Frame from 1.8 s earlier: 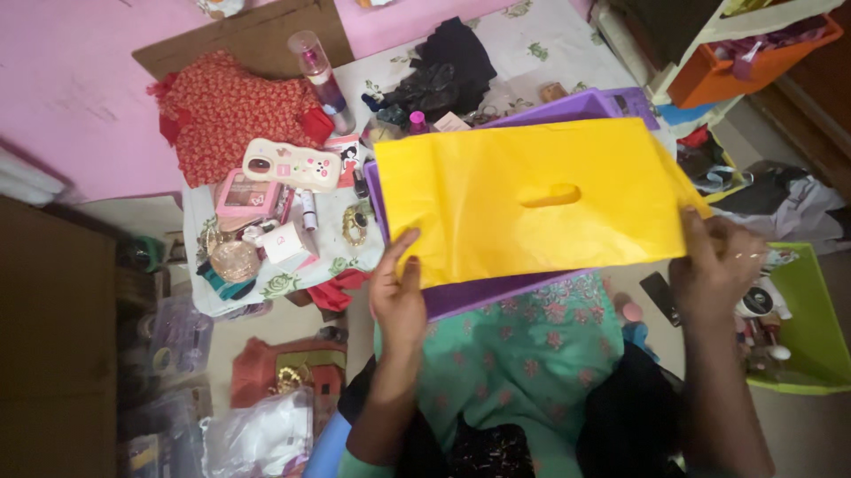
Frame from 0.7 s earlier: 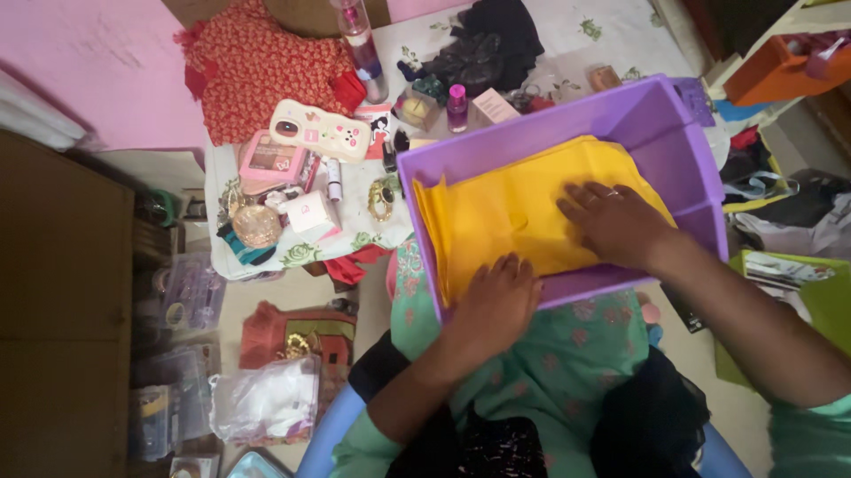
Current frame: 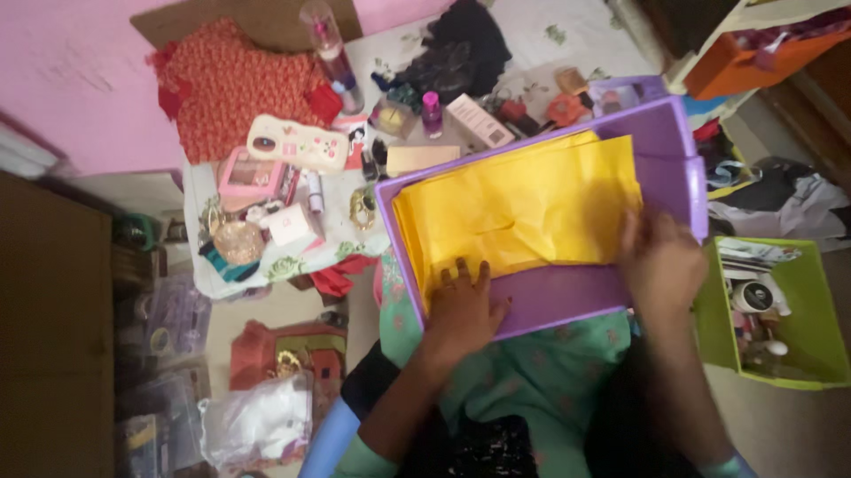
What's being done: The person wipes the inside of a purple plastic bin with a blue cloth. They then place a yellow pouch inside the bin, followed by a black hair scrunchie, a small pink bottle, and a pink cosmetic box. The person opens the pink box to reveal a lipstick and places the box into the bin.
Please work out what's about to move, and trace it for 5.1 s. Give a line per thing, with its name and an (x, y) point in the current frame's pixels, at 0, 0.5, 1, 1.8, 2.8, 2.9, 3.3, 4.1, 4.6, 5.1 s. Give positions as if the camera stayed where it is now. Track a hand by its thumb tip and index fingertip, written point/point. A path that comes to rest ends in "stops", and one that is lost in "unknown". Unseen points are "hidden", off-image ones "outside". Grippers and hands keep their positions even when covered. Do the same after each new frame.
purple plastic bin: (543, 219) (564, 237) (537, 244) (550, 244) (545, 231) (549, 225) (540, 204) (548, 216) (550, 219) (558, 213)
flat yellow bag: (519, 210) (528, 215) (501, 230) (530, 242) (515, 219) (530, 198) (513, 196) (527, 194) stops
left hand: (507, 301)/(481, 262) (519, 305)/(508, 270) (524, 288)/(519, 254) (519, 265)/(527, 218) (488, 271)/(483, 225) (491, 271)/(491, 228) (444, 231)/(432, 196) (462, 257)/(443, 244) (463, 263)/(446, 245) (480, 250)/(472, 246)
right hand: (628, 218)/(647, 231) (575, 263)/(624, 216) (549, 266)/(574, 215) (555, 211)/(583, 169) (562, 191)/(585, 150) (506, 241)/(481, 201) (545, 249)/(501, 203) (587, 234)/(589, 228) (595, 229)/(596, 223) (590, 254)/(590, 249)

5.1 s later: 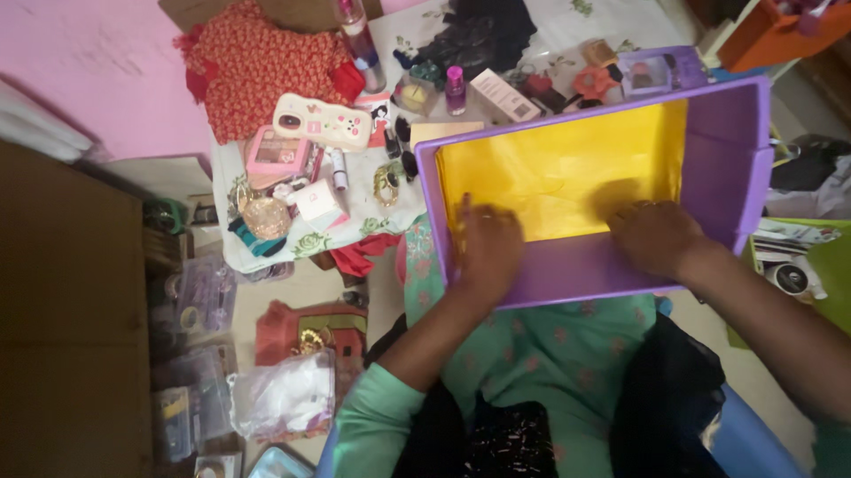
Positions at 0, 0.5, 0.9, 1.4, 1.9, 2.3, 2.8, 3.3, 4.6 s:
purple plastic bin: (592, 193) (589, 173) (763, 90) (739, 71) (690, 194) (682, 200) (611, 226) (582, 218) (572, 230)
flat yellow bag: (561, 178) (560, 234) stops
left hand: (509, 228)/(499, 224) (543, 272)/(550, 258) (579, 239)/(595, 212) (513, 197)/(513, 184) (532, 186)/(521, 147) (555, 222)/(539, 163) (477, 268)/(464, 223) (469, 248)/(461, 207) (501, 232)/(507, 228)
right hand: (622, 237)/(622, 232) (637, 273)/(625, 244) (796, 246)/(795, 229) (779, 196)/(778, 183) (754, 289)/(725, 263) (753, 316)/(731, 294) (654, 317)/(644, 300) (610, 290)/(607, 274) (586, 295)/(602, 302)

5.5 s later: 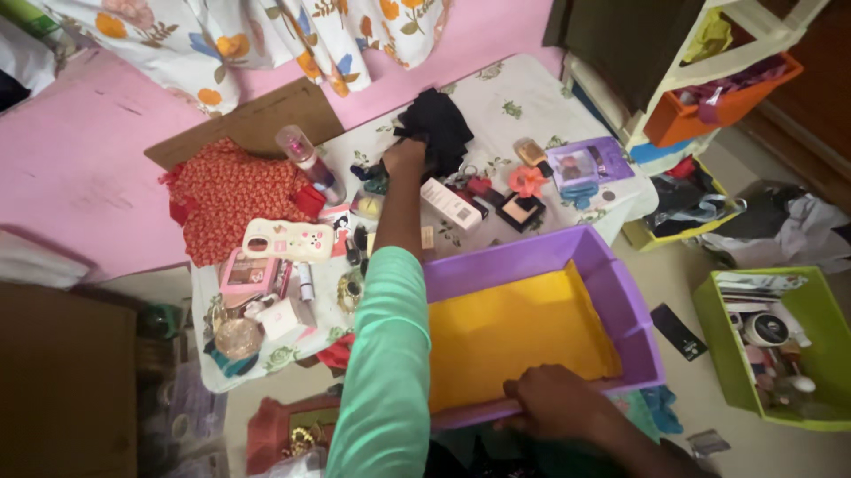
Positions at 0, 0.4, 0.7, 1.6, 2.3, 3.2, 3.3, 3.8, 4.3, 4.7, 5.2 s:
purple plastic bin: (532, 329) (524, 327) (510, 319) (511, 325) (499, 318) (453, 317) (451, 319) (481, 311) (495, 316) (492, 322) (490, 329)
black satin scrunchie: (418, 141) (420, 140) (412, 92) (446, 335) stops
pale pink cosmetic box: (451, 204) (451, 204) (451, 204) (451, 204) (451, 204) (441, 183) (451, 161) (460, 359) (469, 377) (465, 381) (462, 395)
left hand: (412, 145)/(414, 145) (410, 142)/(403, 116) (397, 105)/(405, 71) (444, 343)/(452, 337) (459, 387)/(445, 348) (416, 357)/(402, 327) (412, 359)/(390, 325) (421, 372)/(389, 319) (419, 381)/(390, 323) (415, 383)/(390, 324) (413, 361)/(389, 320)
right hand: (499, 429)/(520, 406) (493, 427)/(517, 404) (494, 422)/(513, 398) (496, 430)/(514, 408) (508, 433)/(505, 396) (453, 203)/(471, 182) (461, 181)/(484, 176) (487, 375)/(468, 345) (501, 381)/(478, 353) (501, 369)/(503, 366) (488, 356)/(485, 332)

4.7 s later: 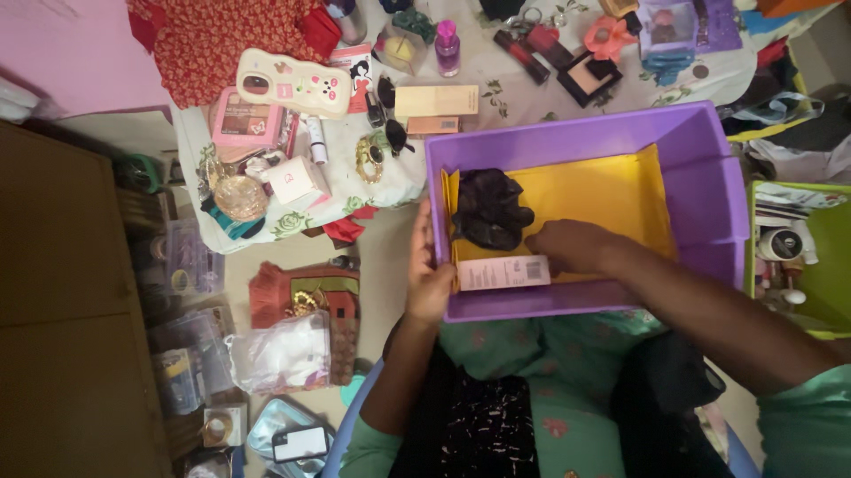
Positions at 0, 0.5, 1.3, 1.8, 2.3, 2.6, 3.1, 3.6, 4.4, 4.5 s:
purple plastic bin: (585, 215) (586, 220) (581, 236) stops
small purple perfume bottle: (448, 56) (448, 56) (453, 49) (552, 49) (574, 142) (574, 141) (586, 131) (599, 124) (587, 158) (582, 152)
magenta perfume cap: (447, 31) (447, 31) (453, 33) (522, 28) (556, 108) (554, 107) (505, 98) (537, 138) (553, 156) (551, 152)
left hand: (453, 269)/(429, 202) (454, 246)/(430, 197) (457, 45)/(450, 26) (538, 39)/(526, 10) (552, 114)/(569, 88) (552, 111)/(562, 88) (526, 102)/(508, 91) (561, 138)/(574, 109) (598, 179)/(594, 128) (598, 175)/(586, 123)
right hand: (541, 263)/(541, 260) (533, 249)/(531, 223) (540, 216)/(557, 197) (573, 159)/(598, 131) (575, 156)/(561, 159) (559, 166)/(584, 122) (570, 156)/(605, 110) (632, 136)/(589, 123) (619, 151)/(576, 138) (613, 147)/(593, 120)

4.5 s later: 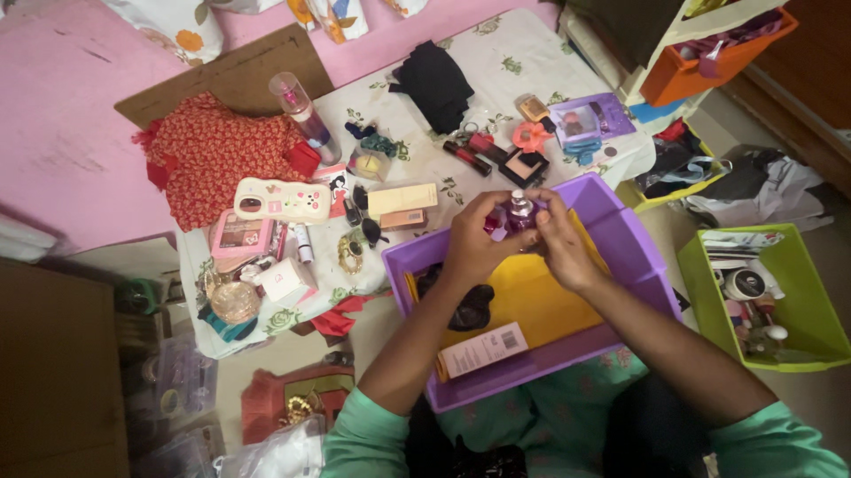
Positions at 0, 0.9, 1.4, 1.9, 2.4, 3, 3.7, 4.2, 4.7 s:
small purple perfume bottle: (521, 220) (518, 261) (516, 257) (518, 258) (548, 215) (541, 232) (545, 234) (549, 237) (548, 227)
magenta perfume cap: (492, 223) (473, 201) (475, 203) (474, 204) hidden hidden (524, 173) (527, 194) (539, 194)
left hand: (535, 236)/(515, 198) (485, 192)/(488, 184) (489, 196)/(491, 188) (488, 197)/(491, 189) (514, 204)/(515, 188) (651, 448)/(681, 424) (545, 172)/(539, 126) (532, 189)/(545, 168) (573, 271)/(541, 158)
right hand: (543, 212)/(527, 195) (501, 256)/(508, 230) (499, 255)/(508, 231) (502, 254)/(510, 233) (528, 217)/(556, 190) (521, 230)/(544, 203) (519, 239)/(549, 190) (593, 197)/(544, 180) (601, 185)/(547, 174)

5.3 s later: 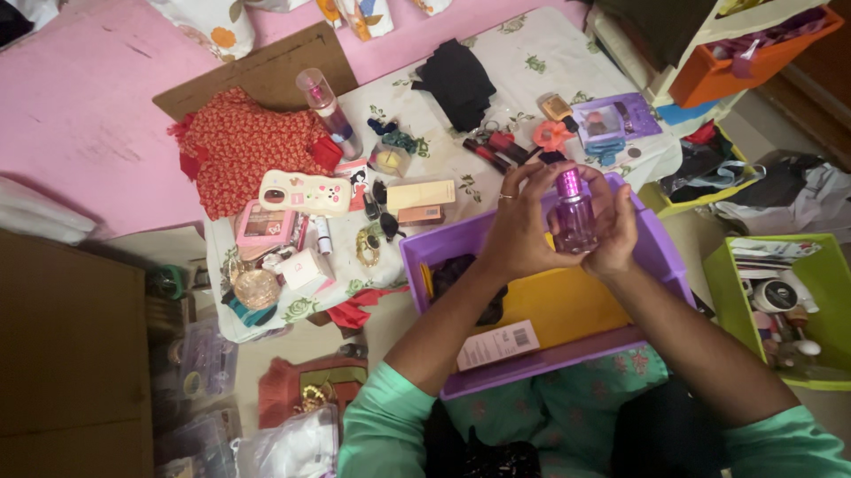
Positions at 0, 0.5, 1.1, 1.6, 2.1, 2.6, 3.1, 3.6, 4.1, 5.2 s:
small purple perfume bottle: (573, 222) (571, 216) (559, 206) (568, 219) (562, 204) (562, 210) (555, 214) (548, 203) (559, 190) (525, 198)
magenta perfume cap: (569, 183) (568, 182) (551, 177) (562, 186) (550, 177) (538, 189) (533, 187) (505, 177) (540, 214) hidden
left hand: (585, 254)/(556, 169) (582, 254)/(567, 182) (575, 237)/(536, 178) (578, 247)/(561, 194) (574, 236)/(541, 169) (535, 189)/(538, 174) (531, 189)/(540, 171) (508, 177)/(514, 167) (574, 210)/(570, 199) (529, 215)/(524, 185)
right hand: (631, 184)/(571, 170) (625, 184)/(570, 172) (556, 212)/(546, 204) (601, 188)/(557, 194) (545, 221)/(558, 193) (543, 222)/(571, 193) (568, 208)/(557, 207) (538, 217)/(552, 186) (588, 191)/(581, 184) (536, 184)/(551, 189)

